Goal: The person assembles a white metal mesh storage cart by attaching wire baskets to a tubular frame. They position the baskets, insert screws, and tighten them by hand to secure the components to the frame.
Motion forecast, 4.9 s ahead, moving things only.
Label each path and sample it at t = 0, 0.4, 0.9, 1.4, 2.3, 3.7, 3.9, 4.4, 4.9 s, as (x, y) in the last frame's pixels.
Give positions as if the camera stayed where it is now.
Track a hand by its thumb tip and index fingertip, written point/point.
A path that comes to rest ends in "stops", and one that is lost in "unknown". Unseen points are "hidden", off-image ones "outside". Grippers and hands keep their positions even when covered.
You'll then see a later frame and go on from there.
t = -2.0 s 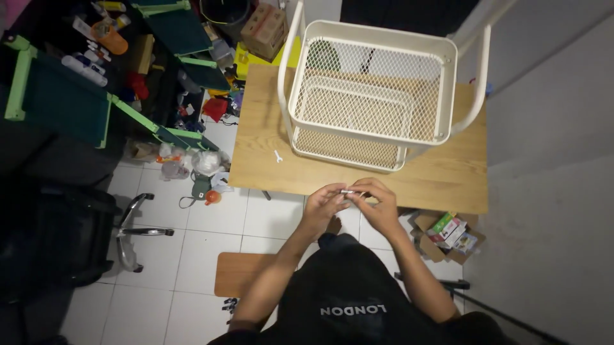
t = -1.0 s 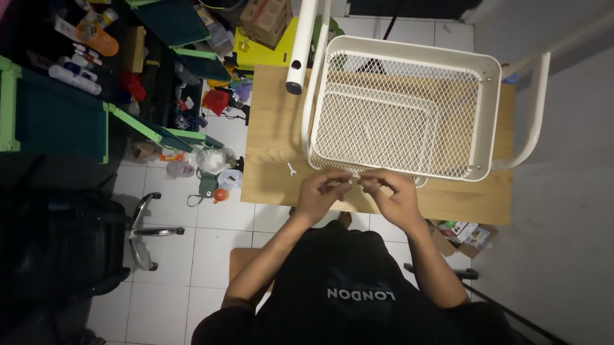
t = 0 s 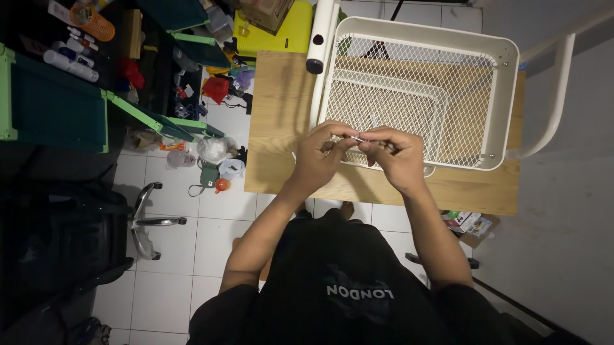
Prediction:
small metal screw: (357, 139) (346, 139) (343, 138) (341, 140) (330, 146) (339, 152) (344, 155) (349, 152) (350, 150)
left hand: (352, 138)/(355, 133) (342, 130)/(340, 136) (340, 132)/(337, 137) (337, 129)/(334, 140) (327, 139)/(327, 147) (333, 146)/(334, 148) (335, 147)/(336, 148) (333, 141)/(331, 154) (344, 161)/(342, 154)
right hand: (364, 144)/(362, 134) (351, 143)/(349, 135) (351, 136)/(346, 132) (346, 142)/(343, 138) (337, 149)/(334, 146) (346, 154)/(347, 148) (346, 159)/(346, 152) (350, 157)/(348, 148) (361, 148)/(356, 144)

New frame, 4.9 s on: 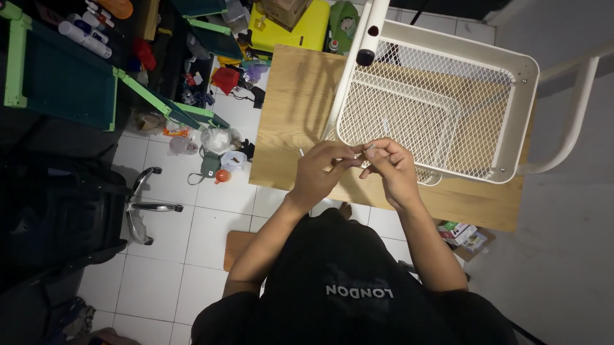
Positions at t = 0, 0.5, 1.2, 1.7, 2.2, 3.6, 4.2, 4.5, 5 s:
small metal screw: (361, 153) (343, 158) (322, 167) (319, 160) (327, 128) (330, 129) (332, 128) (334, 127) (332, 132)
left hand: (355, 163)/(353, 155) (344, 165)/(339, 155) (315, 171)/(317, 166) (313, 158)/(314, 153) (320, 128)/(327, 126) (323, 127)/(330, 125) (322, 128)/(331, 125) (322, 128)/(331, 125) (329, 132)/(331, 130)
right hand: (370, 152)/(365, 148) (346, 164)/(344, 159) (330, 172)/(329, 170) (326, 165)/(323, 164) (359, 137)/(359, 129) (349, 139)/(346, 131) (350, 138)/(346, 130) (350, 139)/(346, 131) (348, 138)/(343, 136)

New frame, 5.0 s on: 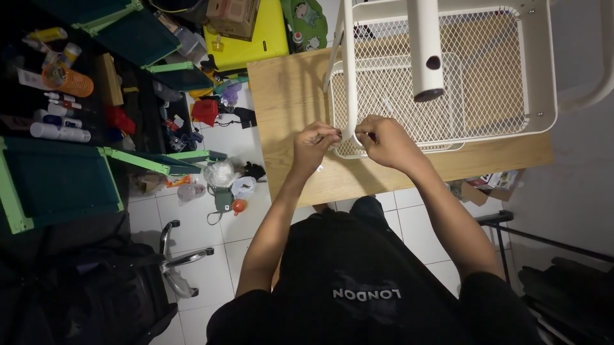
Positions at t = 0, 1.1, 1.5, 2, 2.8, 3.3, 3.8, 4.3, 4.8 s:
left hand: (336, 135)/(338, 132) (330, 136)/(332, 130) (330, 134)/(332, 131) (329, 132)/(329, 130) (329, 133)/(331, 128) (330, 132)/(331, 128) (332, 131)/(330, 123) (335, 129)/(337, 123) (334, 126)/(343, 121)
right hand: (361, 138)/(355, 136) (381, 133)/(363, 122) (379, 133)/(362, 124) (375, 133)/(361, 125) (372, 138)/(360, 130) (368, 137)/(355, 130) (354, 147)/(357, 140) stops

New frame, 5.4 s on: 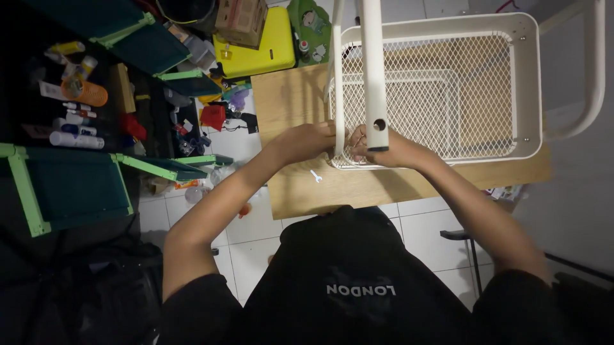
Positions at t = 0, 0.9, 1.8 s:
left hand: (330, 149)/(344, 142) (337, 148)/(356, 143) (338, 143)/(357, 136)

